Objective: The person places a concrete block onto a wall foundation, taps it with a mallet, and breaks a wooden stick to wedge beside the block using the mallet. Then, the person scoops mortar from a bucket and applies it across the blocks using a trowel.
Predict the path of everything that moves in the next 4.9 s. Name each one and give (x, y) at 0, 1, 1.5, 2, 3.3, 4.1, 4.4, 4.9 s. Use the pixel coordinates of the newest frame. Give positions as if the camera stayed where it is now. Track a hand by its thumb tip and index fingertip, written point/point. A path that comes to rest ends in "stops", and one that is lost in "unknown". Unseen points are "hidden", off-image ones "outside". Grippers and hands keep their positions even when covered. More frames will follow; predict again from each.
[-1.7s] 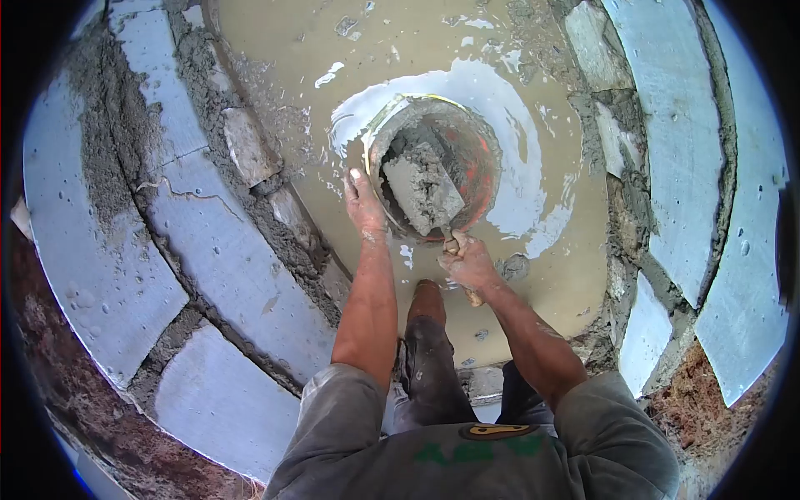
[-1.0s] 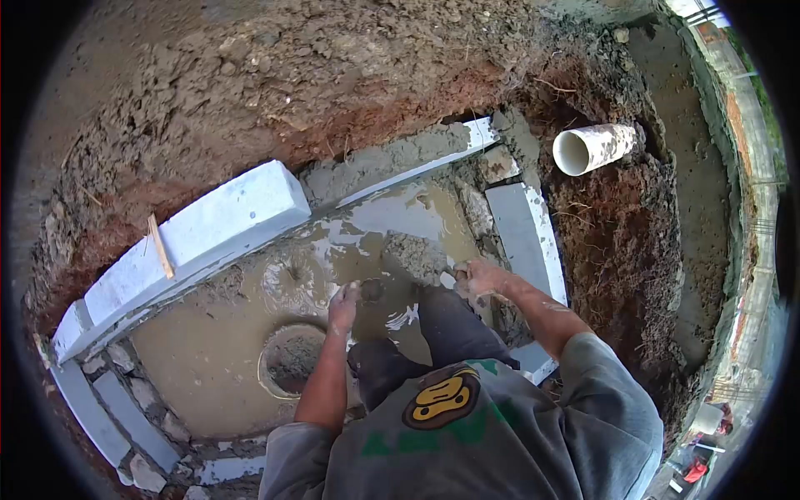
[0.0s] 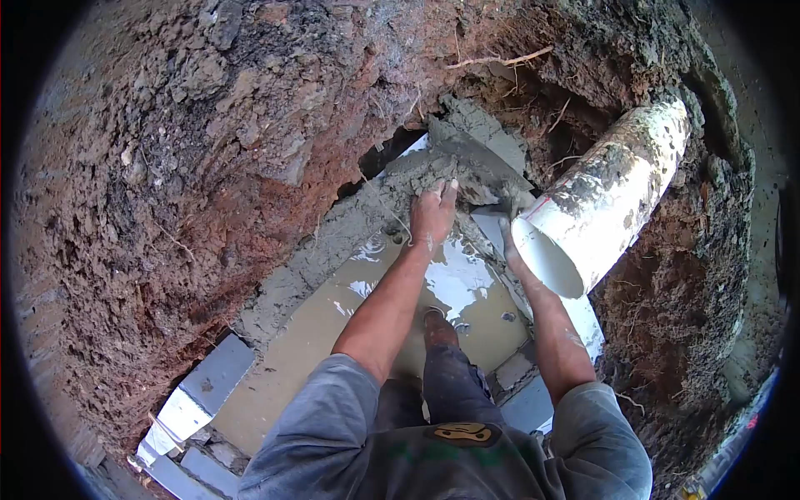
trowel with wooden handle: (490, 181) (493, 166) (489, 167) (435, 197) (362, 254) (356, 371) (348, 385) (336, 399)
left hand: (458, 183)/(438, 183) (455, 185)/(455, 166) (458, 194)/(458, 169) (423, 263)/(424, 246) (328, 415)/(322, 399) (313, 475)/(313, 471) (329, 486)/(338, 483) (336, 488)/(336, 483)
right hand: (508, 230)/(518, 211) (516, 211)/(519, 226) (514, 204)/(520, 222) (452, 234)/(461, 235) (356, 338)/(366, 326) (357, 464)/(359, 448) (351, 471)/(351, 456) (341, 483)/(342, 469)

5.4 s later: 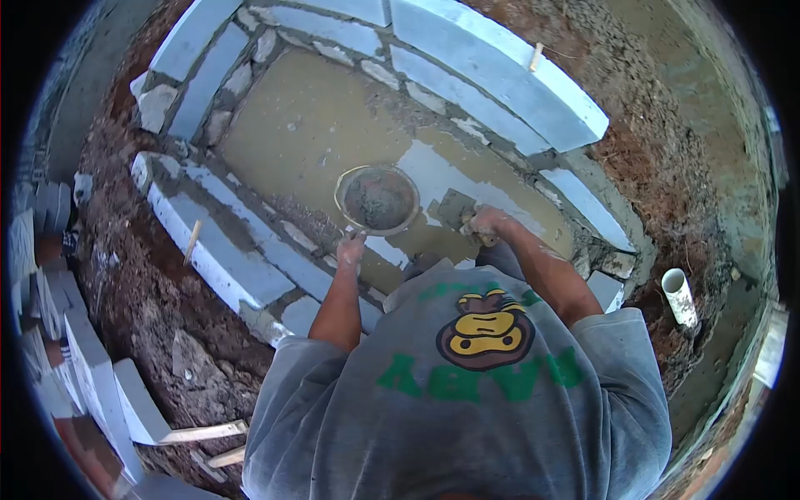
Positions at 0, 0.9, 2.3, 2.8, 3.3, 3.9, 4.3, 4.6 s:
orange mortar bucket: (378, 200) (378, 200) (378, 200) (378, 200) (378, 200) (376, 199) (378, 199) (393, 230)
trowel with wooden handle: (462, 215) (392, 203) (392, 203) (392, 203) (392, 203) (388, 200) (434, 168) (435, 172)
left hand: (360, 233)/(356, 232) (315, 301)/(311, 297) (441, 452)/(425, 440) (491, 427)/(489, 410) (415, 303)/(412, 305) (368, 220)/(362, 234) (378, 222)/(377, 227) (393, 248)/(393, 255)
right hand: (463, 232)/(473, 226) (421, 205)/(426, 200) (396, 272)/(386, 258) (364, 311)/(356, 302) (427, 163)/(432, 162) (402, 208)/(403, 196) (460, 171)/(457, 165) (456, 171)/(454, 166)

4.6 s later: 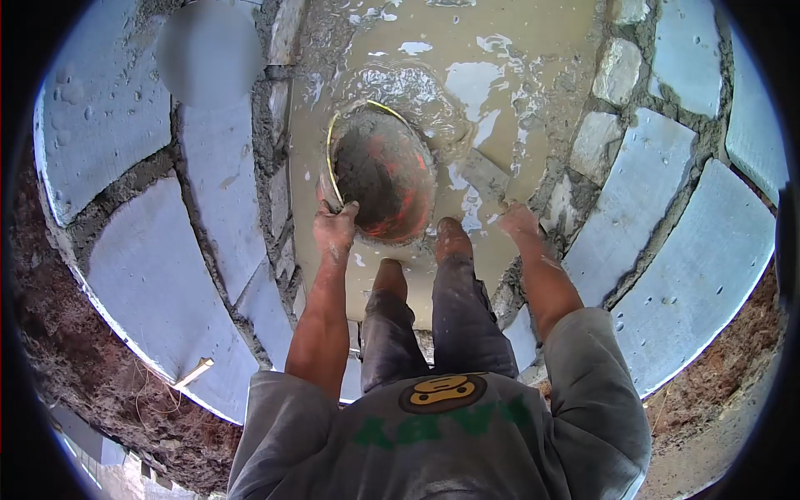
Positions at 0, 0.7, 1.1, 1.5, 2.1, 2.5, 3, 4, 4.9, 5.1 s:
orange mortar bucket: (379, 174) (333, 273) (255, 491) (335, 497) outside outside outside outside outside outside
trowel with wooden handle: (491, 185) (521, 131) (423, 265) (327, 384) (276, 442) (290, 457) (317, 483) outside outside outside
left hand: (352, 205)/(341, 205) (303, 307)/(285, 288) (257, 494)/(217, 459) (321, 496)/(306, 487) outside outside outside outside outside outside
right hand: (503, 219)/(508, 209) (546, 197)/(561, 173) (565, 146)/(565, 134) (344, 326)/(349, 303) (276, 470)/(268, 466) (282, 477)/(273, 473) (307, 495)/(300, 493) outside/(421, 498) outside outside

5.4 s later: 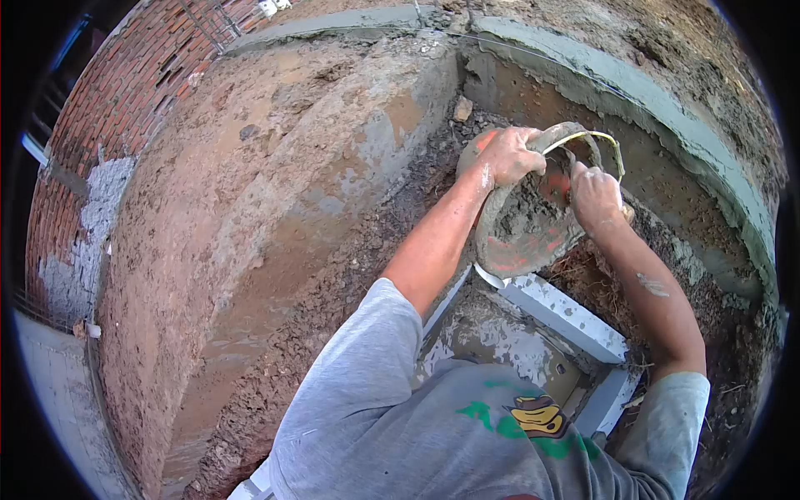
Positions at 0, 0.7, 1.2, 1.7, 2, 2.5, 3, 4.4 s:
orange mortar bucket: (528, 200) (521, 199) (527, 198) (528, 204) (524, 203) (521, 208) (508, 195) (442, 200)
trowel with wooden handle: (572, 162) (570, 165) (591, 181) (532, 265) (522, 257) (500, 236) (511, 210) (508, 355)
left hand: (542, 168)/(546, 149) (540, 165)/(548, 146) (541, 163)/(545, 150) (549, 169)/(552, 153) (543, 165)/(549, 139) (527, 164)/(533, 135) (490, 148)/(495, 134) (402, 215)/(381, 204)
right hand: (575, 189)/(579, 181) (571, 194)/(575, 186) (596, 216)/(602, 207) (535, 279)/(535, 279) (516, 277)/(521, 277) (490, 264)/(494, 271) (503, 256)/(508, 257) (535, 391)/(535, 385)

